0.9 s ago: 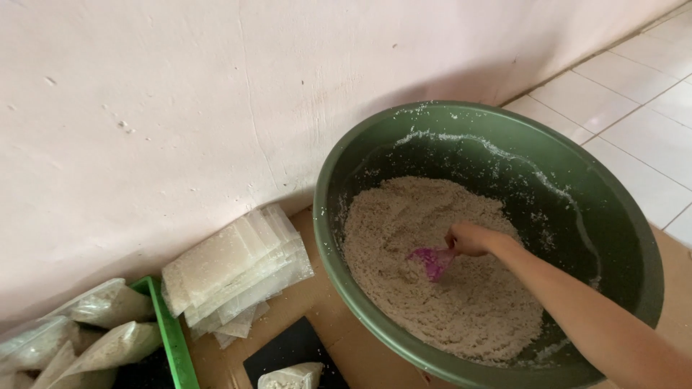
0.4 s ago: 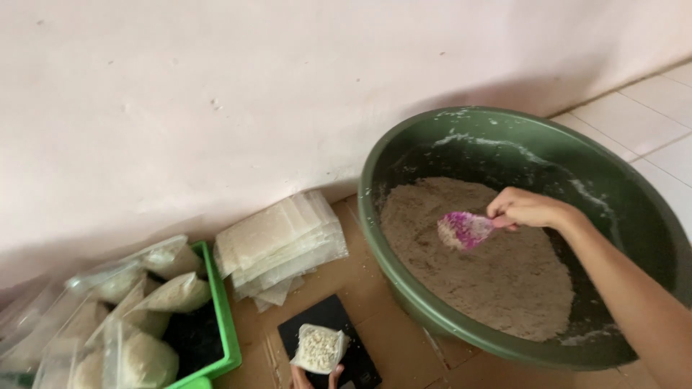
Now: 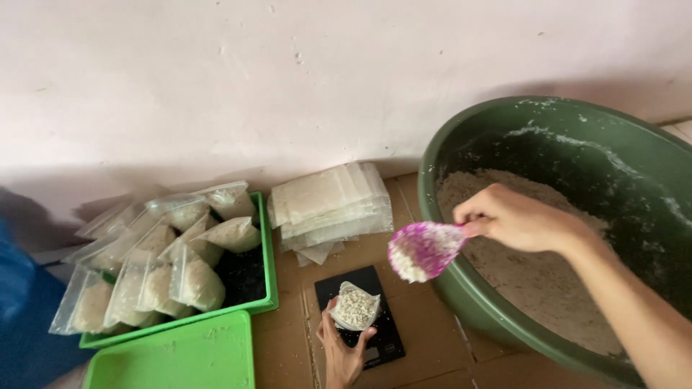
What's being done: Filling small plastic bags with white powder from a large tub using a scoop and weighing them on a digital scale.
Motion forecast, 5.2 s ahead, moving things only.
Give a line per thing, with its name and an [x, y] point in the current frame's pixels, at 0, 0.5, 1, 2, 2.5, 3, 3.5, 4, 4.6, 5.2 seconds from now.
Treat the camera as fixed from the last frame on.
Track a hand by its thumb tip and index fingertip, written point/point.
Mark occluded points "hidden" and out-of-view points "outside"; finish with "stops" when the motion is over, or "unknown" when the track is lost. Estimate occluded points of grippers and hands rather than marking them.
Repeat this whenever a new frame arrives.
pink plastic scoop: [443, 242] [379, 268] [369, 274] [371, 279] [493, 214] [554, 288] stops
left hand: [372, 325]/[337, 301] [374, 323]/[334, 292] [373, 320]/[333, 290] [373, 317]/[335, 289] [375, 321]/[335, 289] [374, 320]/[338, 293] [350, 326]/[342, 302] [335, 317]/[342, 312] [353, 312]/[353, 310] [349, 307]/[364, 290]
right hand: [465, 234]/[472, 248] [405, 253]/[399, 259] [398, 272]/[378, 255] [401, 289]/[382, 268] [540, 237]/[508, 214] [518, 283]/[494, 239] [377, 320]/[370, 311] [365, 311]/[365, 313] [361, 306]/[360, 309] [358, 303]/[355, 301]

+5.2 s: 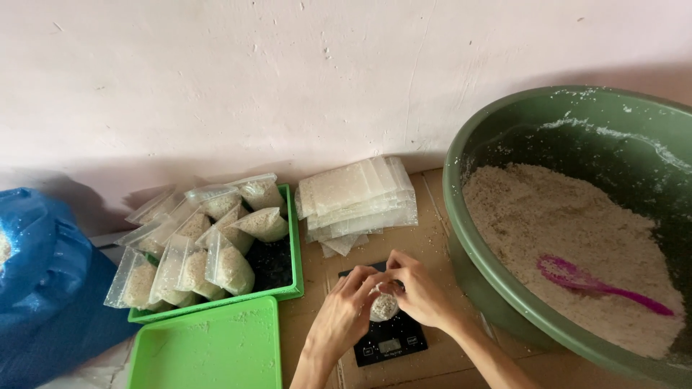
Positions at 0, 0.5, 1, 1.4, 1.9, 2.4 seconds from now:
left hand: [374, 293]/[388, 277] [334, 309]/[359, 290] [351, 314]/[371, 280] [374, 313]/[376, 300] [369, 317]/[376, 300] [356, 314]/[364, 295]
right hand: [383, 291]/[379, 289] [405, 290]/[393, 297] [405, 306]/[380, 284] [409, 292]/[390, 288] [397, 304]/[374, 294] [421, 299]/[394, 293]

